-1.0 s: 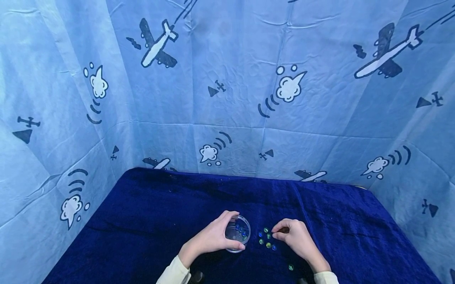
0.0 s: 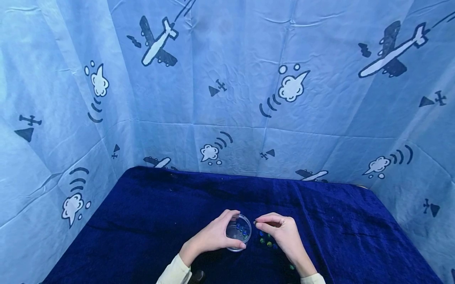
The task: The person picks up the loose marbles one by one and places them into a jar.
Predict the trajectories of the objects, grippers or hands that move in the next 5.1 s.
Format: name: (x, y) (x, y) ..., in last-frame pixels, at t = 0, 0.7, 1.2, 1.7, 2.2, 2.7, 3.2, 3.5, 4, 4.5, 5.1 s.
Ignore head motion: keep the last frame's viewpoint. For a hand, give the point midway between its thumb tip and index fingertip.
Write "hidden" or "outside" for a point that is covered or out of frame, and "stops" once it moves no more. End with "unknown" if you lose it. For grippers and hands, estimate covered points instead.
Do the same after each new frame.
dark blue glass marble: (255, 222) (244, 229) (243, 229) (243, 229) (242, 226) (242, 226) hidden hidden hidden hidden hidden
right hand: (264, 221) (253, 228) (252, 228) (252, 228) (251, 225) (251, 225) (260, 218) (269, 215) (284, 212) (284, 218) (282, 231)

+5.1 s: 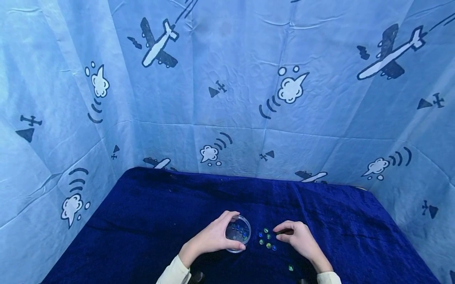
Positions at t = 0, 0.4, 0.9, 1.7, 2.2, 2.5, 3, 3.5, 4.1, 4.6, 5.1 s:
green glass marble: (274, 230) (277, 233) (275, 224) (251, 224) (243, 229) (240, 231) (240, 231) (241, 230) hidden hidden hidden
right hand: (283, 233) (286, 233) (284, 223) (260, 223) (252, 228) (249, 229) (249, 230) (250, 230) (252, 228) (267, 221) (282, 219)

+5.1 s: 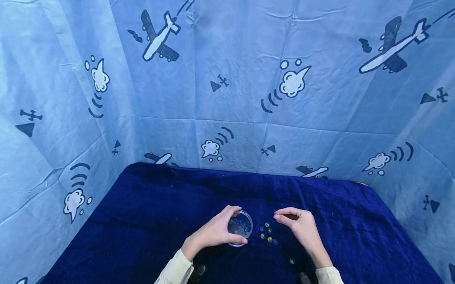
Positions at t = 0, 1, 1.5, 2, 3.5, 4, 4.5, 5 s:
blue glass marble: (275, 241) (275, 241) (275, 241) (275, 241) (270, 228) (255, 221) (245, 227) (239, 231)
right hand: (283, 214) (284, 231) (284, 234) (284, 239) (279, 227) (265, 221) (255, 226) (249, 230)

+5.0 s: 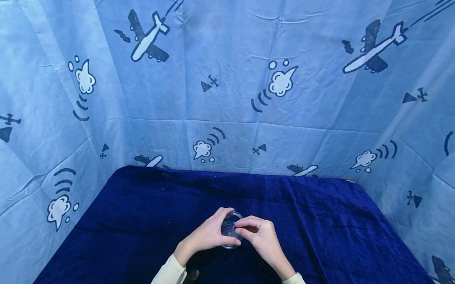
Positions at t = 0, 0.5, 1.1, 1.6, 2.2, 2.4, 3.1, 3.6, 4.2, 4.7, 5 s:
right hand: (244, 226) (243, 227) (242, 226) (242, 226) (242, 227) (242, 226) (253, 217) (268, 213) (271, 222) (270, 229) (270, 233)

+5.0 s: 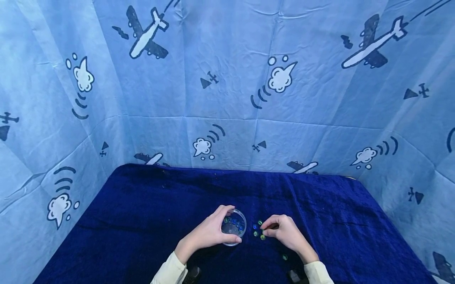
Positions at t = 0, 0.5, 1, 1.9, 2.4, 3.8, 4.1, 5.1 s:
green glass marble: (262, 229) (262, 225) (262, 223) (251, 216) (243, 221) (236, 225) stops
right hand: (270, 230) (271, 226) (271, 223) (260, 216) (252, 220) (245, 224) stops

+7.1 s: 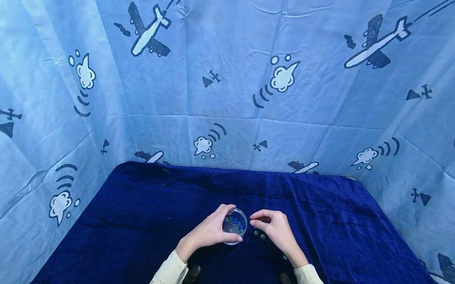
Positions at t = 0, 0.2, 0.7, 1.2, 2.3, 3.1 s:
yellow-green glass marble: (262, 236) (262, 236) (262, 236) (261, 233) (260, 227) (253, 218)
right hand: (259, 219) (262, 221) (266, 228) (269, 234) (268, 228) (261, 216)

